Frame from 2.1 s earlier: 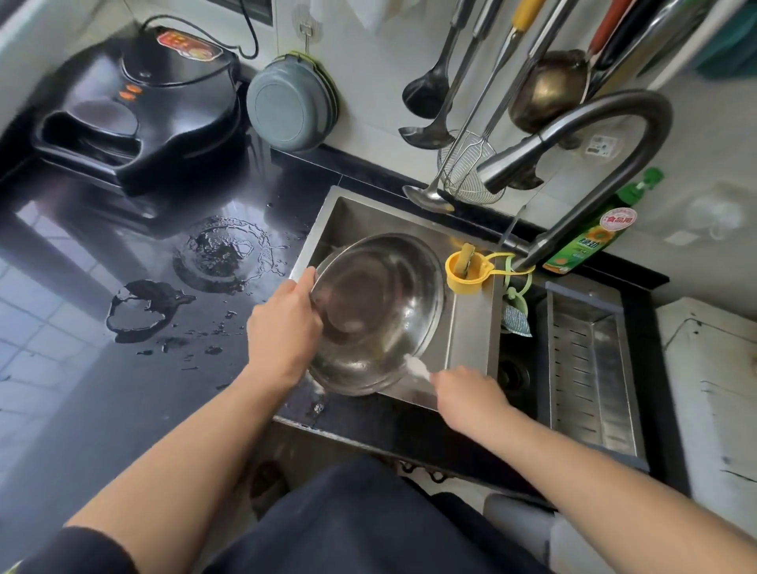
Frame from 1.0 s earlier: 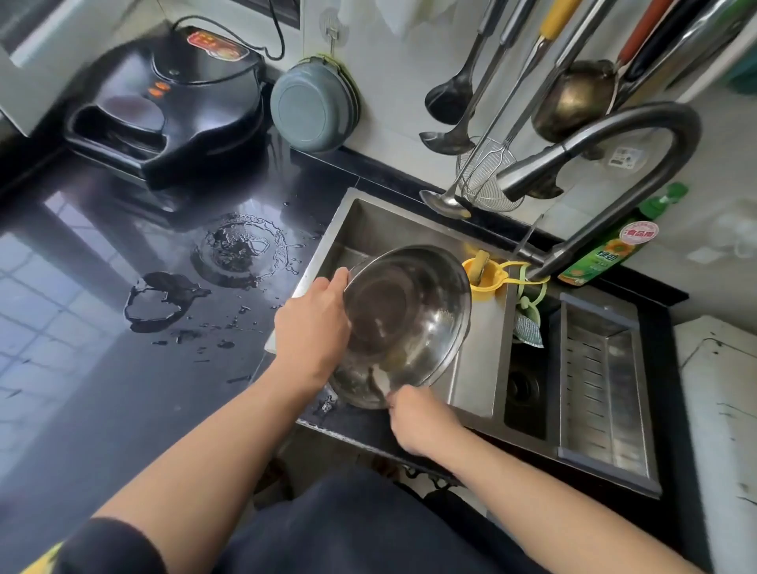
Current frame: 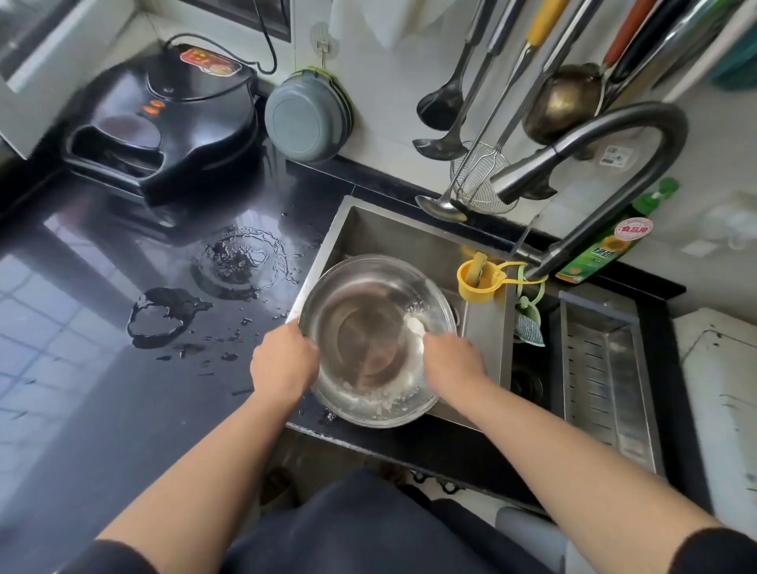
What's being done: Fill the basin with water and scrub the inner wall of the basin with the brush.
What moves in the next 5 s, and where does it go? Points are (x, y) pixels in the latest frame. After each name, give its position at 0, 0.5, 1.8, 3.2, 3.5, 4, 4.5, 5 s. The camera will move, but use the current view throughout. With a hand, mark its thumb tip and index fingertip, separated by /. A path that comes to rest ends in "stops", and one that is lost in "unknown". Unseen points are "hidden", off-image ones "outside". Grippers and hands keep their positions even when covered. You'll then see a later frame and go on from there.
stainless steel basin with handles: (376, 340) (369, 361) (374, 358) (370, 354) (359, 352) (358, 351) (349, 339) (355, 334)
small white scrub brush: (416, 327) (354, 364) (378, 331) (336, 337) (350, 400) (369, 365) (390, 284) (392, 354)
left hand: (297, 340)/(299, 341) (292, 361)/(290, 367) (296, 360)/(297, 365) (308, 382)/(317, 392) (308, 405)/(327, 396) (305, 393)/(320, 380) (286, 323)/(306, 303) (286, 314)/(309, 270)
right hand: (447, 354)/(434, 349) (399, 377)/(372, 362) (403, 360)/(383, 337) (371, 372)/(340, 338) (405, 394)/(356, 394) (400, 387)/(390, 373) (437, 295)/(422, 287) (430, 357)/(419, 357)

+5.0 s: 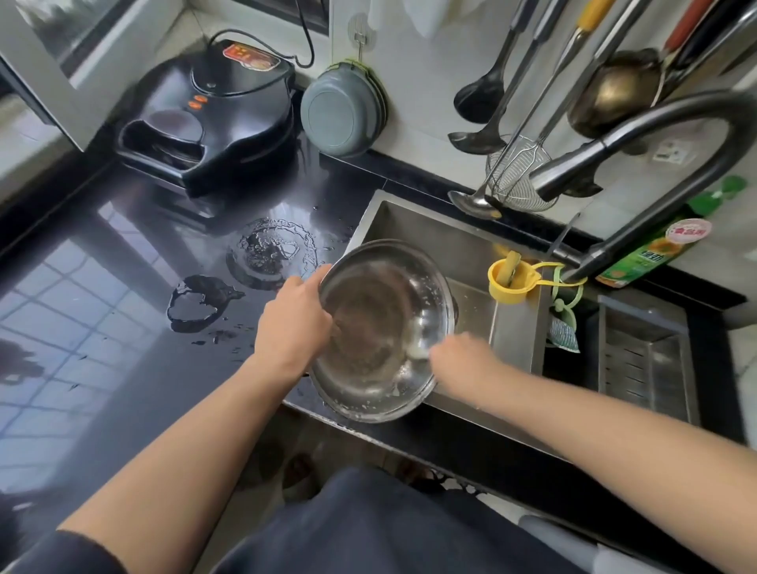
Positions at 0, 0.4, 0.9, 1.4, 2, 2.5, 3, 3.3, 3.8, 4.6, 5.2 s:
stainless steel basin with handles: (381, 330) (377, 317) (377, 321) (374, 318) (382, 308) (382, 306) (381, 306) (361, 301) (364, 346) (363, 332) (369, 333)
small white scrub brush: (418, 352) (411, 365) (406, 389) (419, 378) (376, 390) (346, 379) (406, 371) (321, 367) (300, 384) (295, 361) (311, 381)
left hand: (314, 306)/(338, 264) (300, 313)/(321, 256) (298, 320)/(312, 265) (296, 327)/(307, 271) (309, 324)/(316, 269) (310, 322)/(318, 268) (310, 321)/(313, 269) (305, 334)/(310, 296) (301, 387)/(299, 325) (292, 354)/(306, 332) (296, 345)/(304, 319)
right hand: (457, 357)/(445, 356) (447, 392)/(421, 368) (433, 422)/(414, 392) (446, 408)/(427, 385) (393, 421)/(379, 397) (362, 418)/(351, 415) (428, 402)/(415, 385) (342, 393)/(323, 378) (325, 410)/(306, 388) (317, 391)/(302, 369) (337, 407)/(316, 387)

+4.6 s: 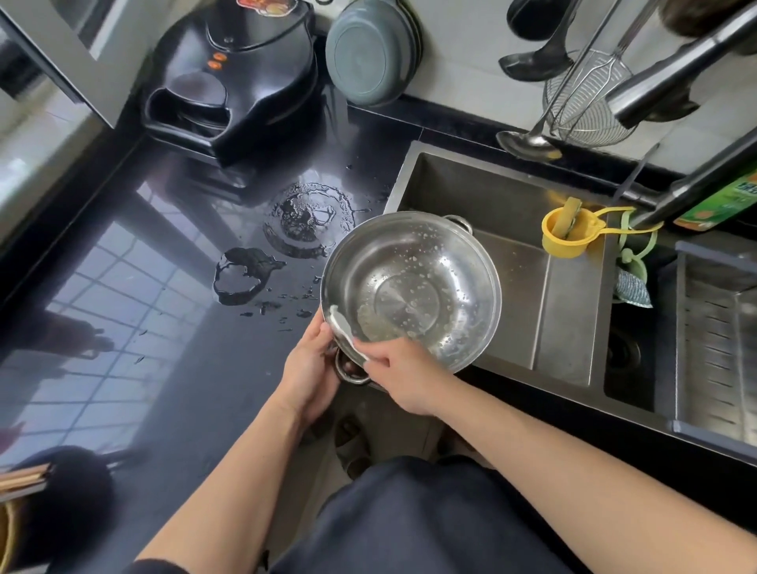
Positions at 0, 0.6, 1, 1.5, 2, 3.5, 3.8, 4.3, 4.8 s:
stainless steel basin with handles: (410, 296) (418, 296) (414, 293) (423, 299) (416, 290) (410, 295) (409, 293) (417, 307) (411, 324)
small white scrub brush: (343, 329) (361, 349) (366, 354) (352, 327) (343, 318) (344, 335) (350, 348) (337, 287) (344, 283)
left hand: (339, 322)/(350, 298) (342, 312)/(348, 285) (337, 313)/(345, 287) (345, 313)/(354, 288) (342, 315)/(341, 290) (335, 344)/(348, 334) (331, 336)/(338, 353) (330, 335)/(333, 347) (319, 337)/(322, 344)
right hand: (368, 358)/(350, 336) (390, 374)/(366, 355) (396, 381)/(371, 361) (381, 355)/(360, 336) (371, 344)/(355, 340) (370, 362)/(351, 341) (383, 375)/(357, 354) (354, 321)/(339, 298) (354, 322)/(338, 294)

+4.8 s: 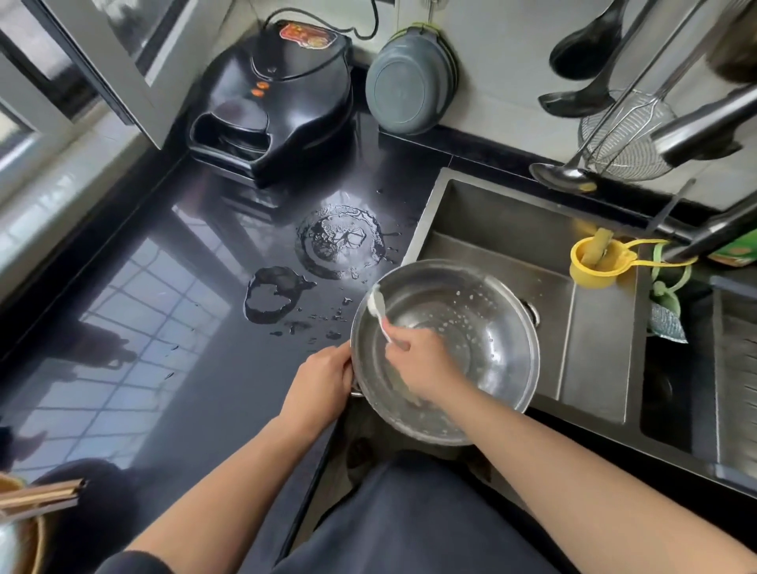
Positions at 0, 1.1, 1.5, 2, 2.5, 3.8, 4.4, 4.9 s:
stainless steel basin with handles: (445, 352) (410, 321) (415, 324) (431, 317) (437, 324) (441, 333) (414, 326) (440, 337)
small white scrub brush: (378, 308) (464, 381) (445, 377) (505, 346) (521, 353) (485, 382) (467, 353) (454, 382)
left hand: (351, 361)/(354, 368) (321, 340)/(329, 334) (391, 419)/(399, 415) (353, 392)/(364, 396) (368, 387)/(366, 389) (353, 366)/(347, 359) (335, 352)/(344, 322) (369, 401)/(364, 396)
right hand: (388, 347)/(372, 318) (492, 408)/(474, 388) (475, 398)/(455, 386) (547, 374)/(518, 351) (570, 382)/(542, 364) (522, 393)/(515, 389) (508, 375)/(477, 355) (493, 416)/(467, 377)

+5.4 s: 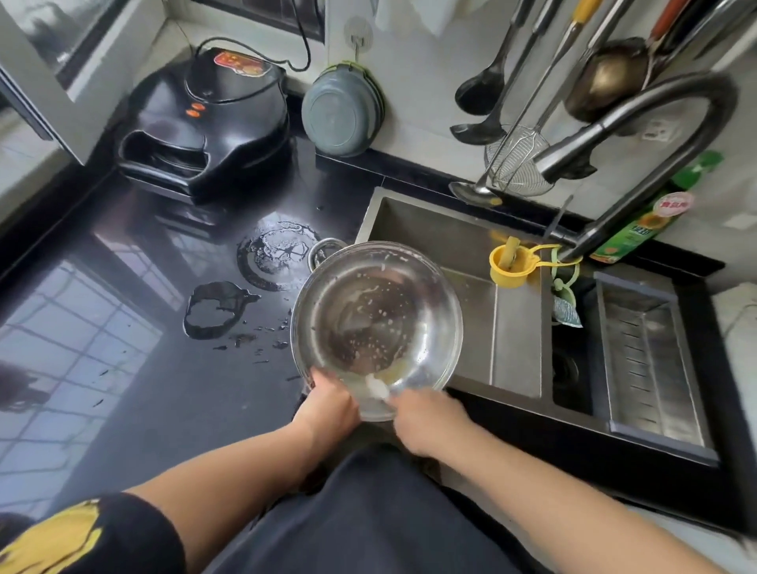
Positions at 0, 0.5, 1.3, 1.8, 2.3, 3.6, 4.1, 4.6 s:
stainless steel basin with handles: (376, 330) (368, 316) (367, 307) (352, 298) (363, 314) (353, 326) (357, 328) (339, 310)
small white scrub brush: (380, 391) (367, 387) (405, 379) (384, 366) (425, 318) (385, 370) (369, 370) (331, 390)
left hand: (322, 396)/(326, 398) (316, 378)/(318, 368) (309, 361)/(317, 353) (310, 357)/(317, 342) (282, 398)/(295, 401) (289, 398)/(300, 385) (298, 374)/(305, 363) (288, 367)/(295, 350)
right hand: (412, 410)/(399, 400) (402, 412)/(380, 396) (449, 406)/(418, 374) (412, 381)/(389, 366) (461, 340)/(439, 321) (421, 388)/(399, 376) (398, 400)/(377, 374) (359, 409)/(340, 390)

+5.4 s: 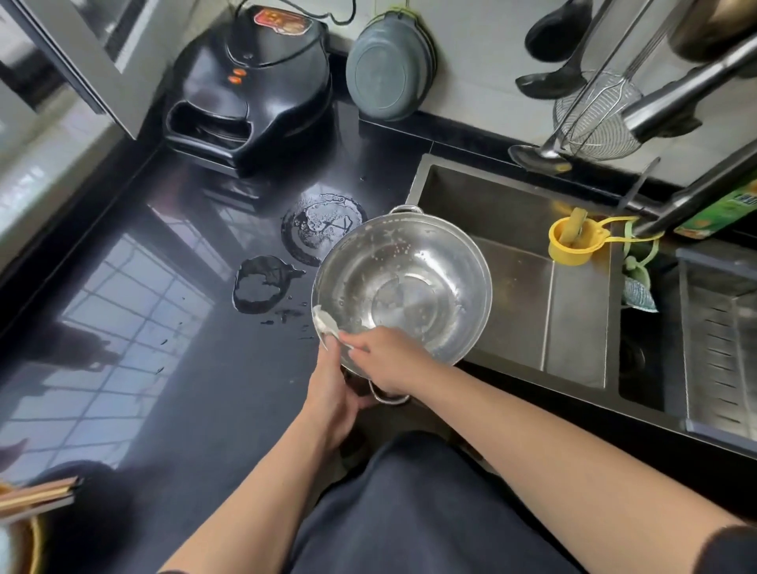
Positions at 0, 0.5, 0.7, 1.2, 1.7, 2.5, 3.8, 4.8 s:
stainless steel basin with handles: (401, 297) (405, 302) (400, 299) (410, 320) (398, 312) (367, 265) (383, 316) (390, 301)
small white scrub brush: (329, 325) (333, 330) (334, 270) (354, 334) (333, 306) (428, 297) (366, 380) (442, 319)
left hand: (328, 335)/(354, 330) (330, 332)/(355, 330) (352, 364)/(351, 325) (349, 370)/(353, 320) (349, 361)/(344, 316) (313, 304)/(305, 240) (300, 294)/(313, 258) (363, 366)/(359, 340)
right hand: (352, 346)/(335, 331) (356, 351)/(337, 336) (345, 296)/(335, 278) (373, 338)/(358, 330) (345, 326)/(329, 315) (476, 324)/(442, 290) (393, 403)/(383, 393) (477, 346)/(460, 320)

